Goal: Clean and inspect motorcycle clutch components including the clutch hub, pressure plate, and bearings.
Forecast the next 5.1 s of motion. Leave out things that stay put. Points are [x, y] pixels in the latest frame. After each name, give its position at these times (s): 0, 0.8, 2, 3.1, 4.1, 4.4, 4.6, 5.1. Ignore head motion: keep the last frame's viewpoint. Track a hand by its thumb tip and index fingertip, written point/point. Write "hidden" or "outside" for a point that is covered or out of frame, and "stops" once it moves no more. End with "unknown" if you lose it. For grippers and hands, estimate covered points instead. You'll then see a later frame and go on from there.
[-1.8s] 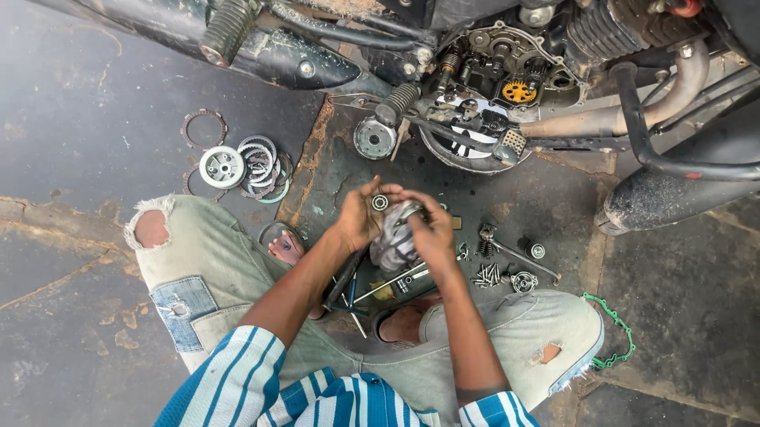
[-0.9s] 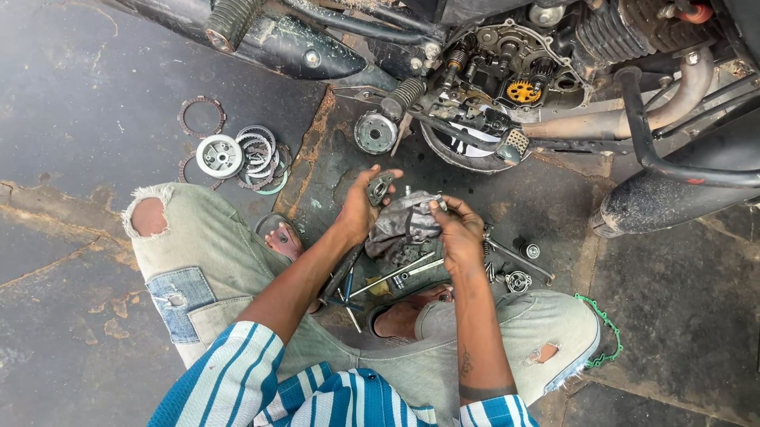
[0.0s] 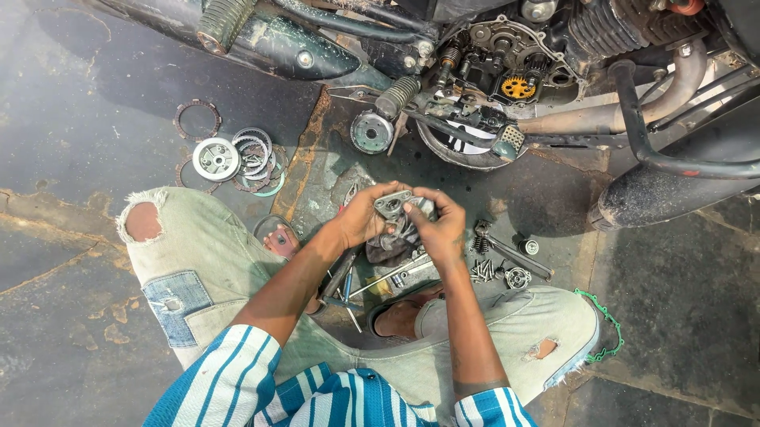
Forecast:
grey striped cleaning rag: [395, 235] [388, 213] [385, 221] [391, 223] [382, 232] [387, 239] [389, 241] [393, 241]
triangular metal clutch lifter plate: [393, 206] [380, 191] [357, 177] [398, 195] [395, 197] [404, 194] [406, 197] [411, 196]
left hand: [389, 175]/[410, 192] [386, 179]/[400, 178] [358, 160]/[369, 163] [399, 184]/[412, 192] [372, 163]/[395, 179] [403, 210]/[399, 166] [405, 229]/[411, 176] [415, 229]/[417, 179]
right hand: [409, 206]/[413, 192] [405, 211]/[413, 197] [413, 200]/[424, 193] [399, 208]/[396, 204] [390, 209]/[387, 204] [420, 201]/[404, 199] [421, 201]/[404, 196] [427, 202]/[409, 203]

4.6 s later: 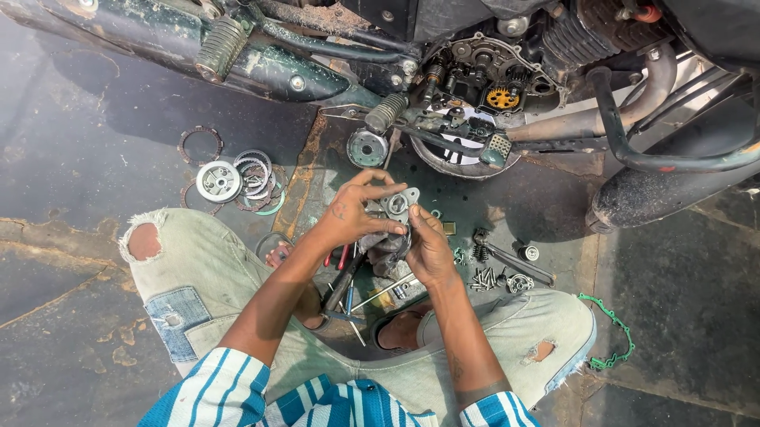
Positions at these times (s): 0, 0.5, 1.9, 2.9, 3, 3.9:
left hand: [401, 236]/[404, 183] [410, 235]/[410, 186] [394, 215]/[404, 205] [407, 229]/[411, 189] [408, 226]/[411, 184] [400, 217]/[408, 197]
right hand: [416, 207]/[399, 204] [422, 208]/[404, 209] [395, 228]/[396, 219] [426, 200]/[405, 201] [429, 200]/[407, 202] [403, 221]/[398, 211]

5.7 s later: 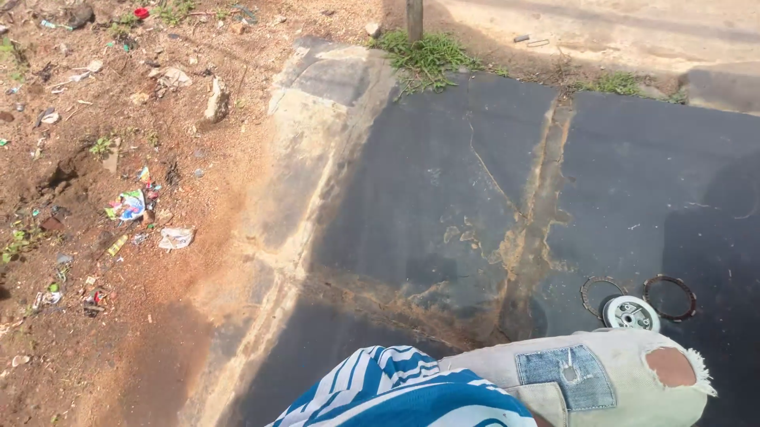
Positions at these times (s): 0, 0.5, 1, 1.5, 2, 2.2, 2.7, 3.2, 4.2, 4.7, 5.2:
triangular metal clutch lifter plate: hidden hidden outside outside [693, 379] [697, 367] stops

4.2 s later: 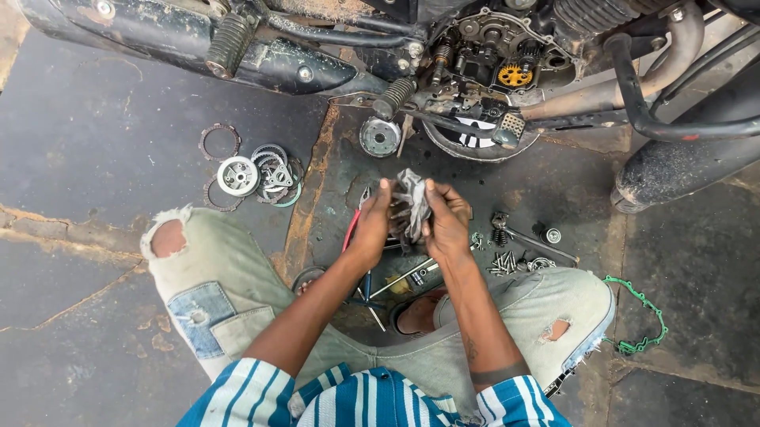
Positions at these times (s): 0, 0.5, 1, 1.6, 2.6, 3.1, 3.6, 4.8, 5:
grey striped cleaning rag: [410, 206] [453, 183] [434, 215] [421, 200] [423, 198] [421, 193] [424, 194] [533, 211] [550, 217]
left hand: [385, 184]/[405, 185] [445, 203]/[439, 182] [433, 210]/[431, 188] [405, 184]/[409, 170] [412, 198]/[419, 181] [403, 197]/[410, 183] [405, 205]/[410, 191] [374, 193]/[376, 190] [388, 264]/[386, 265]
right hand: [429, 187]/[423, 188] [447, 198]/[451, 175] [454, 199]/[439, 194] [450, 194]/[444, 189] [436, 198]/[429, 191] [437, 186]/[433, 181] [440, 186]/[440, 184] [642, 209]/[621, 191] [662, 241]/[643, 205]

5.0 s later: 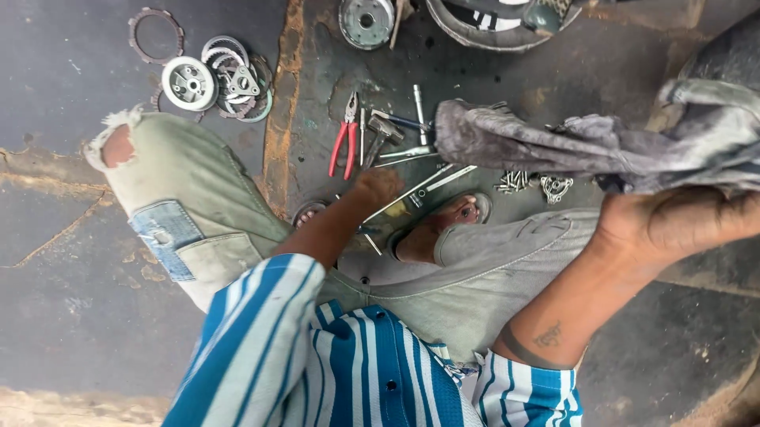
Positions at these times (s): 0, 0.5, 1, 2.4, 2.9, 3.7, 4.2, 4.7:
grey striped cleaning rag: [606, 142] [649, 140] [592, 150] [419, 103] [416, 98] [449, 119] [416, 130] [405, 119]
small round ball bearing: hidden hidden [430, 137] hidden hidden [396, 100] hidden hidden
left hand: [395, 185]/[393, 185] [381, 213]/[381, 212] [428, 140]/[419, 138] [394, 108]/[410, 116] [394, 101]/[414, 108] [395, 106]/[402, 79] [402, 128]/[407, 104] [389, 119]/[393, 92]
right hand: outside/[752, 125] outside [670, 148]/[646, 105] [416, 109]/[419, 93] [415, 110]/[415, 102] [478, 96]/[463, 80] [415, 121]/[417, 103] [406, 120]/[405, 102]

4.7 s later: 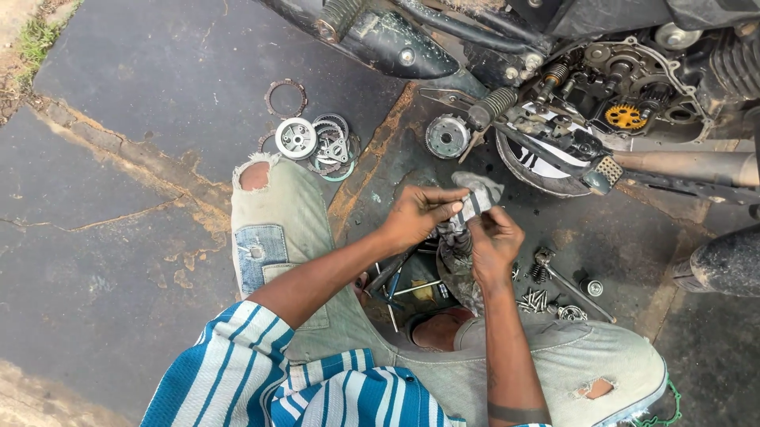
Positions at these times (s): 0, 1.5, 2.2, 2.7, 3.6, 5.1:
grey striped cleaning rag: [469, 213] [445, 238] stops
small round ball bearing: hidden hidden [477, 188] [473, 180] [496, 169] [479, 182]
left hand: [460, 210]/[468, 192] [494, 205]/[480, 157] [474, 188]/[472, 155] [478, 185]/[484, 152] [495, 177]/[498, 130] [476, 180]/[468, 144]
right hand: [469, 215]/[473, 201] [505, 219]/[524, 193] [463, 224]/[489, 191] [467, 229]/[476, 218] [488, 211]/[537, 166] [476, 219]/[495, 191]

